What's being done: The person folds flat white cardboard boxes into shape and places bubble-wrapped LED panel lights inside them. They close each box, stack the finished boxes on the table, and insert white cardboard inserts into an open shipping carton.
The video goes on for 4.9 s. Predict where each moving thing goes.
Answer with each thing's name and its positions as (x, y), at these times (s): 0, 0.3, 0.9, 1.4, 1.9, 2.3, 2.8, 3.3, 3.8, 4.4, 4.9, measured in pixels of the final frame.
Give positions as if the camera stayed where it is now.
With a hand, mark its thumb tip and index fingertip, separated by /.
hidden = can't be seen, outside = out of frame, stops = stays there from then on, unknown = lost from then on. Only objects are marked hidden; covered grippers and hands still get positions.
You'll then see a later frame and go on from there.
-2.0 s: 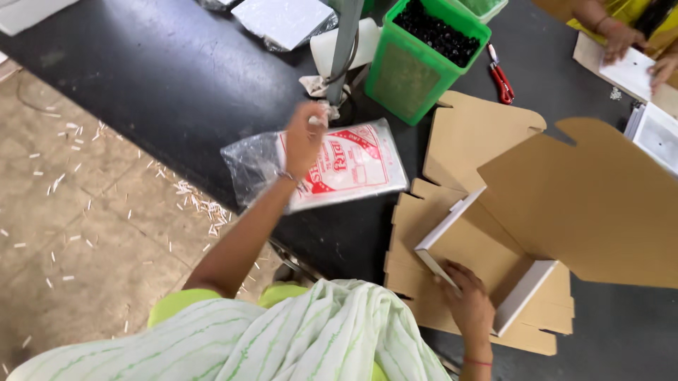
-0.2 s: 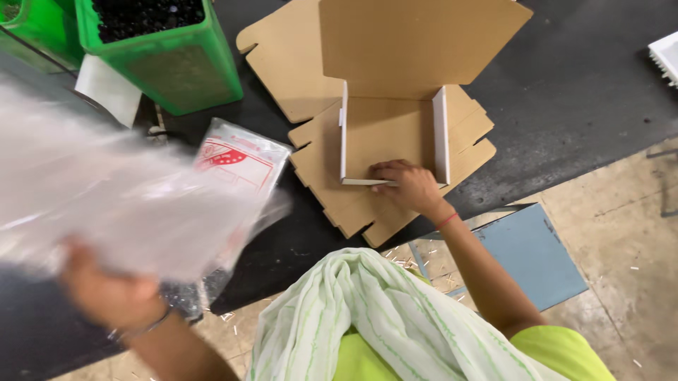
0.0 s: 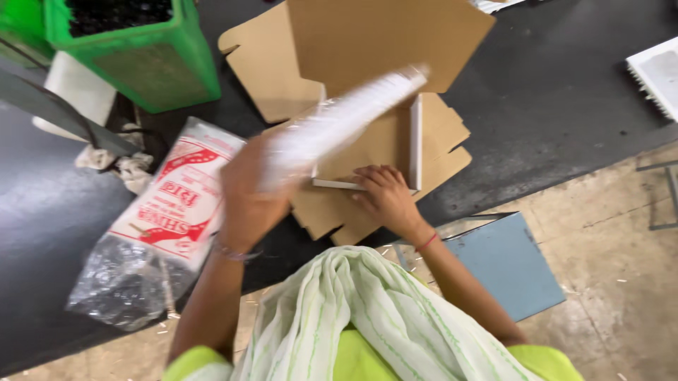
white cardboard box with hinged lid: (369, 135) (363, 141) (366, 139) (364, 136) (371, 145) (372, 153) (374, 145) (379, 80) (381, 76) (382, 77) (382, 82)
plastic-wrapped white LED panel light: (341, 125) (374, 123) (371, 148) (371, 148) (371, 148) hidden hidden hidden hidden hidden hidden
left hand: (294, 177)/(281, 150) (377, 142)/(401, 123) (352, 139)/(357, 122) (313, 29)/(292, 27) (323, 133)/(326, 92) (322, 188)/(326, 154) (330, 195)/(326, 152) (334, 46)/(323, 31) (323, 3)/(322, 6) (325, 9)/(325, 9) (320, 65)/(323, 54)
right hand: (356, 199)/(354, 177) (387, 213)/(381, 193) (426, 171)/(422, 164) (437, 45)/(452, 31) (439, 135)/(432, 102) (420, 197)/(419, 156) (417, 196)/(424, 155) (449, 63)/(459, 39) (464, 29)/(463, 25) (459, 42)/(462, 28) (448, 83)/(450, 65)

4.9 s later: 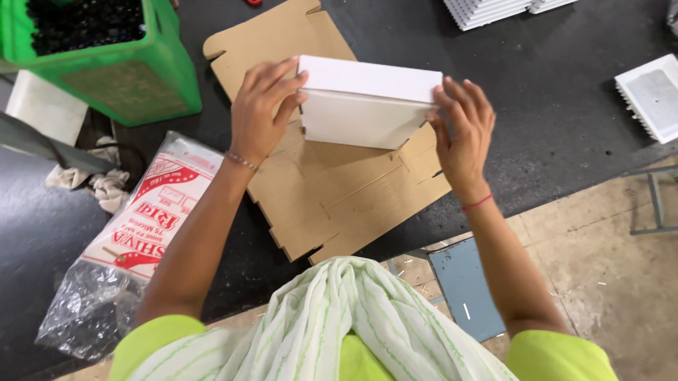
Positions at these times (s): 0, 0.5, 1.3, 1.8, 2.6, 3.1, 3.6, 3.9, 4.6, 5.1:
white cardboard box with hinged lid: (368, 103) (369, 94) (358, 91) (359, 90) (364, 88) (362, 97) (363, 103) (355, 151) (222, 183) outside
left hand: (302, 87)/(305, 77) (306, 103)/(294, 99) (292, 119)/(291, 117) (290, 118)/(290, 116) (301, 119)/(298, 115) (379, 187)/(379, 179) (410, 167)/(406, 164) (317, 188)/(360, 169) (245, 267)/(201, 238) outside
right hand: (434, 107)/(436, 90) (425, 99)/(439, 87) (425, 94)/(434, 82) (424, 95)/(431, 81) (426, 95)/(436, 72) (426, 95)/(441, 68) (426, 90)/(435, 75) (469, 114)/(449, 121) (284, 224)/(273, 191) (166, 284)/(153, 276)

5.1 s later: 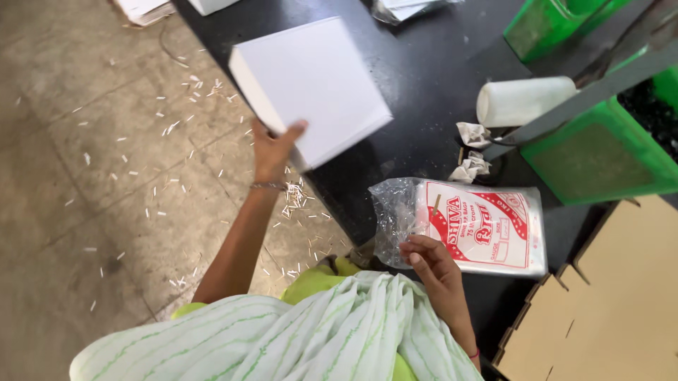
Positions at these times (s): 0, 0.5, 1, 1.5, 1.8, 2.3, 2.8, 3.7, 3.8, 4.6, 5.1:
white cardboard box with hinged lid: (311, 90) (302, 86) (314, 72) (314, 72) (314, 72) (314, 72) (314, 72) hidden hidden hidden hidden
brown and white cardboard box blank: (625, 307) (625, 307) (625, 307) (621, 344) (636, 373) (621, 360) (630, 371) (637, 367) (626, 362) (628, 364) (629, 371)
brown and white cardboard box blank: hidden hidden hidden (623, 349) (632, 374) (622, 366) (626, 371) outside stops
left hand: (302, 124)/(276, 113) (322, 133)/(295, 92) (335, 108)/(333, 84) (476, 342)/(480, 307) (473, 303)/(494, 281) (482, 304)/(482, 275) (508, 330)/(511, 314) outside/(579, 367) (583, 339)/(573, 310) (605, 351)/(614, 333) (652, 287)/(623, 311)
right hand: (414, 257)/(411, 238) (404, 247)/(400, 235) (508, 314)/(508, 308) outside outside outside outside outside outside (616, 369)/(642, 371) outside

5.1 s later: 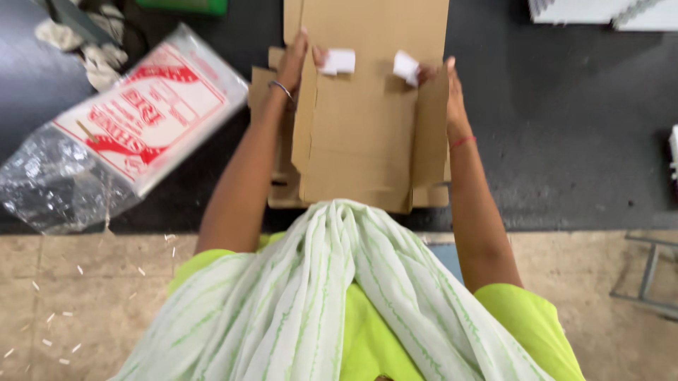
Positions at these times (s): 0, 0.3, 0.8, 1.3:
brown and white cardboard box blank: (366, 90) (366, 91) (366, 97) (369, 77)
left hand: (307, 11)/(325, 51) (253, 140)/(264, 149) (329, 188)/(326, 161) (243, 60)/(276, 58)
right hand: (452, 58)/(426, 74) (462, 168)/(442, 171) (352, 221)/(357, 199) (362, 181)/(357, 176)

